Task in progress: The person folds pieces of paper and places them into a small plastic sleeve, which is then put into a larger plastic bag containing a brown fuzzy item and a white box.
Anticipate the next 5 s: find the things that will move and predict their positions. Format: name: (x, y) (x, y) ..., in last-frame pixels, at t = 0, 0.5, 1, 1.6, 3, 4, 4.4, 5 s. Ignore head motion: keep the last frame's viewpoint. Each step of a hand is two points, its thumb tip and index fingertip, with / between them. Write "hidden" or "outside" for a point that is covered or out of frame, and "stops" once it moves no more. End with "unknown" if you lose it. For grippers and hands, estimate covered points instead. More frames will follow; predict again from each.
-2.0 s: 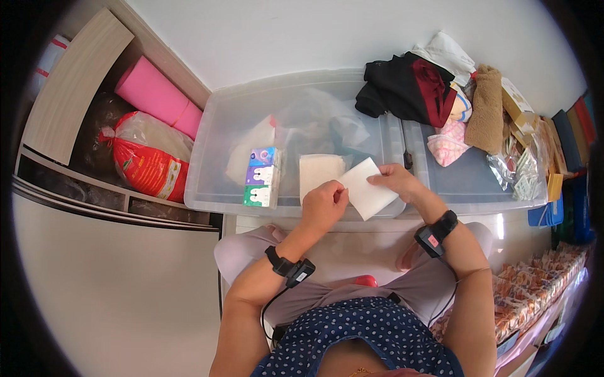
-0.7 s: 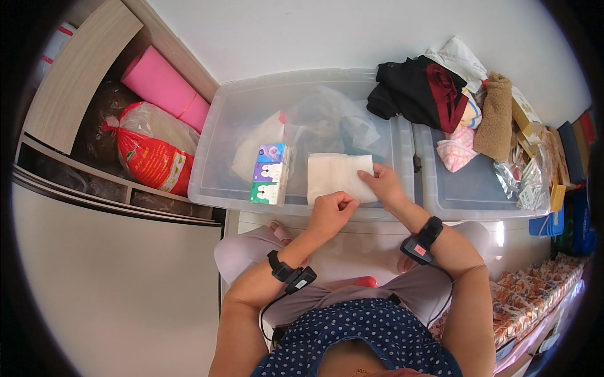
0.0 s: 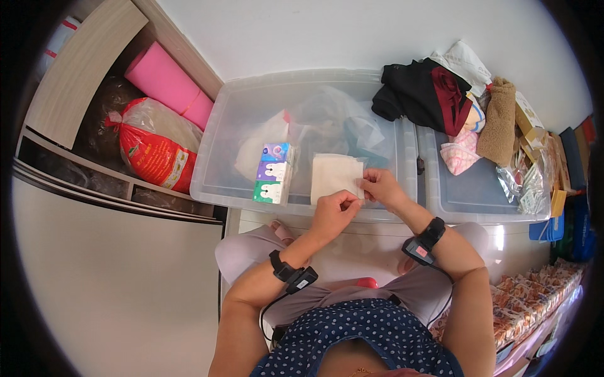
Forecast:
small plastic sleeve of folded tissues: (335, 178) (333, 177) (341, 174) (377, 177) (382, 173) (380, 191) (382, 183) (376, 176)
left hand: (360, 202)/(356, 204) (360, 201)/(356, 204) (346, 189)/(343, 194) (340, 172)/(341, 179) (362, 184)/(355, 184) (371, 183)/(369, 173) (376, 187)/(374, 171) (371, 188)/(363, 165)
right hand: (356, 182)/(357, 185) (354, 173)/(354, 173) (364, 162)/(365, 158) (402, 154)/(399, 156) (401, 185)/(408, 134) (389, 176)/(387, 169) (407, 166)/(412, 141) (403, 180)/(405, 175)

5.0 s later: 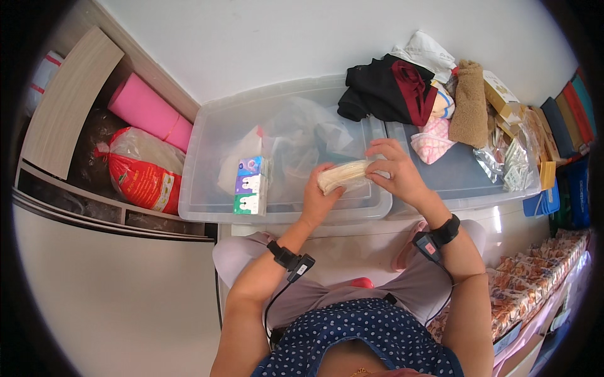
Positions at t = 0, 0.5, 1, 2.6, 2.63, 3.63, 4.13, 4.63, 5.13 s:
left hand: (345, 188)/(335, 167) (343, 192)/(349, 186) (353, 200)/(357, 195) (352, 206)/(357, 201) (352, 207)/(358, 201) (356, 203)/(363, 189) (356, 203)/(361, 194) (357, 204)/(362, 190) (358, 204)/(361, 188)
right hand: (373, 176)/(373, 171) (368, 174)/(371, 170) (369, 172)/(373, 169) (366, 172)/(369, 170) (366, 172)/(369, 170) (372, 176)/(368, 168) (376, 173)/(371, 168) (377, 183)/(374, 175) (384, 181)/(379, 175)

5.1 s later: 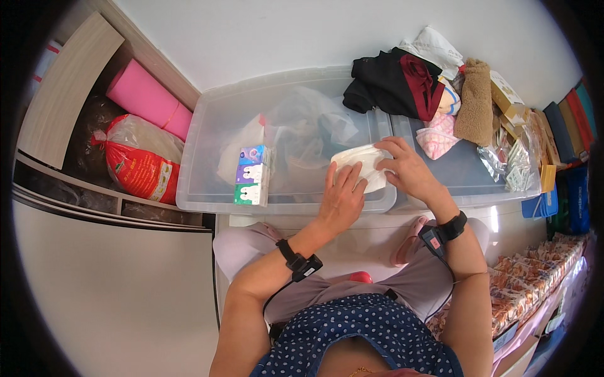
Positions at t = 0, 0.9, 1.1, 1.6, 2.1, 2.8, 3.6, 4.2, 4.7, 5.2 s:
small plastic sleeve of folded tissues: (361, 167) (357, 169) (357, 169) (356, 169) (356, 169) (356, 173) (357, 177) (360, 180) (362, 176) (358, 184)
left hand: (362, 197)/(366, 181) (360, 196)/(363, 186) (359, 196)/(363, 186) (360, 196)/(363, 186) (359, 195)/(362, 184) (349, 188)/(352, 183) (336, 179)/(337, 171) (345, 173)/(344, 163) (338, 169)/(342, 162) (330, 161)/(339, 164)
right hand: (389, 174)/(384, 168) (383, 180)/(379, 175) (381, 180)/(375, 171) (381, 185)/(371, 177) (381, 183)/(373, 181) (376, 186)/(369, 179) (372, 178)/(371, 163) (379, 167)/(375, 160) (384, 159)/(383, 155) (380, 160)/(382, 155)

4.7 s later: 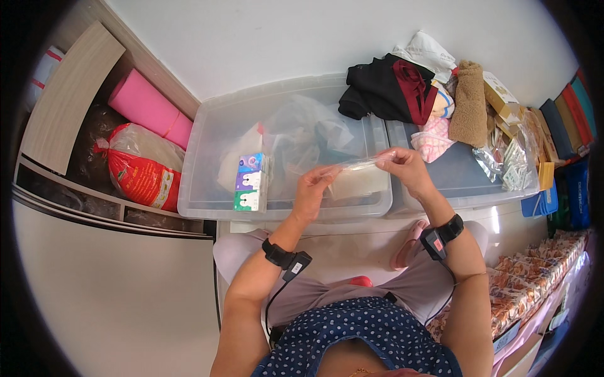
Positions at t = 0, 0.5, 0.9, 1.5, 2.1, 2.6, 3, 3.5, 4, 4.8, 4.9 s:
left hand: (334, 174)/(339, 168) (327, 167)/(336, 170) (330, 165)/(338, 178) (320, 163)/(327, 179) (337, 179)/(336, 183) (343, 189)/(354, 183) (352, 188)/(362, 180) (433, 219)/(439, 213) (479, 253)/(485, 247) (506, 188)/(508, 186) (506, 180)/(507, 177)
right hand: (379, 163)/(378, 160) (376, 165)/(377, 160) (377, 162)/(376, 159) (372, 188)/(370, 175) (380, 195)/(380, 191) (384, 184)/(384, 182) (396, 179)/(395, 174) (450, 186)/(447, 178) (516, 224)/(510, 215) (535, 177)/(531, 175) (532, 176)/(530, 175)

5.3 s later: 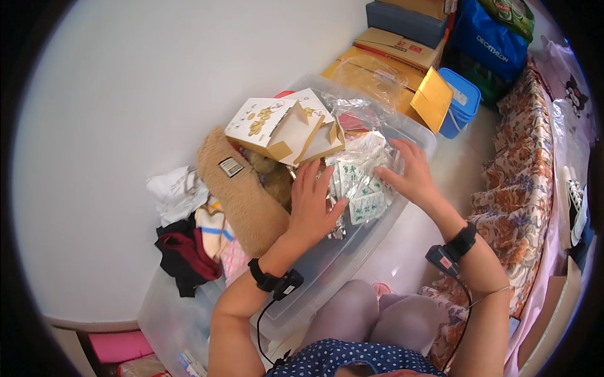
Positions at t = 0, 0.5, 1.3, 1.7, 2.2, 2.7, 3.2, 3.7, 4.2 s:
large clear plastic bag: (370, 81) (370, 81) (370, 81) (370, 81) (370, 81) (370, 81) (361, 109) (315, 138) (292, 169)
pile of white and green sachets: (361, 184) (356, 189) (311, 240) (301, 249) (310, 249) (320, 250) stops
crumpled silver foil wrapper: (328, 200) (309, 186) hidden hidden (274, 282) stops
left hand: (342, 201)/(331, 170) (344, 210)/(328, 176) (305, 267)/(287, 239) (297, 277)/(276, 249) (340, 243)/(338, 209) (350, 207)/(357, 176) (366, 191)/(348, 157) (308, 184)/(316, 156) (233, 240)/(237, 218)
right hand: (380, 172)/(392, 143) (359, 177)/(373, 147) (312, 236)/(328, 198) (305, 246)/(321, 206) (340, 224)/(341, 197) (390, 151)/(384, 135) (389, 180)/(393, 146) (379, 209)/(395, 170) (403, 173)/(408, 144)

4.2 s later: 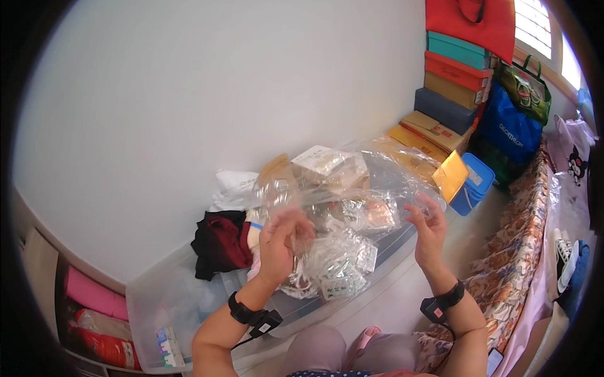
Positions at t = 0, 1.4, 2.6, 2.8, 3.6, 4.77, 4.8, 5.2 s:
small plastic sleeve of folded tissues: (222, 325) (222, 325) (222, 325) (222, 325) (222, 325) (232, 316) (233, 316) (241, 317)
large clear plastic bag: (344, 193) (266, 286) (236, 288) (232, 293) (223, 297) (202, 307) stops
white and green sachet: hidden hidden hidden hidden (341, 277) (247, 322) (246, 323) (251, 322)
left hand: (292, 225)/(300, 212) (201, 316)/(206, 297) (268, 311)/(246, 290) (295, 325)/(277, 301) (268, 319)/(261, 301) (244, 330)/(224, 307) (243, 331)/(223, 307) (248, 334)/(229, 304)
right hand: (413, 212)/(420, 195) (411, 303)/(406, 285) (305, 291)/(301, 291) (296, 299)/(293, 301) (343, 287)/(346, 276) (254, 322)/(252, 314) stops

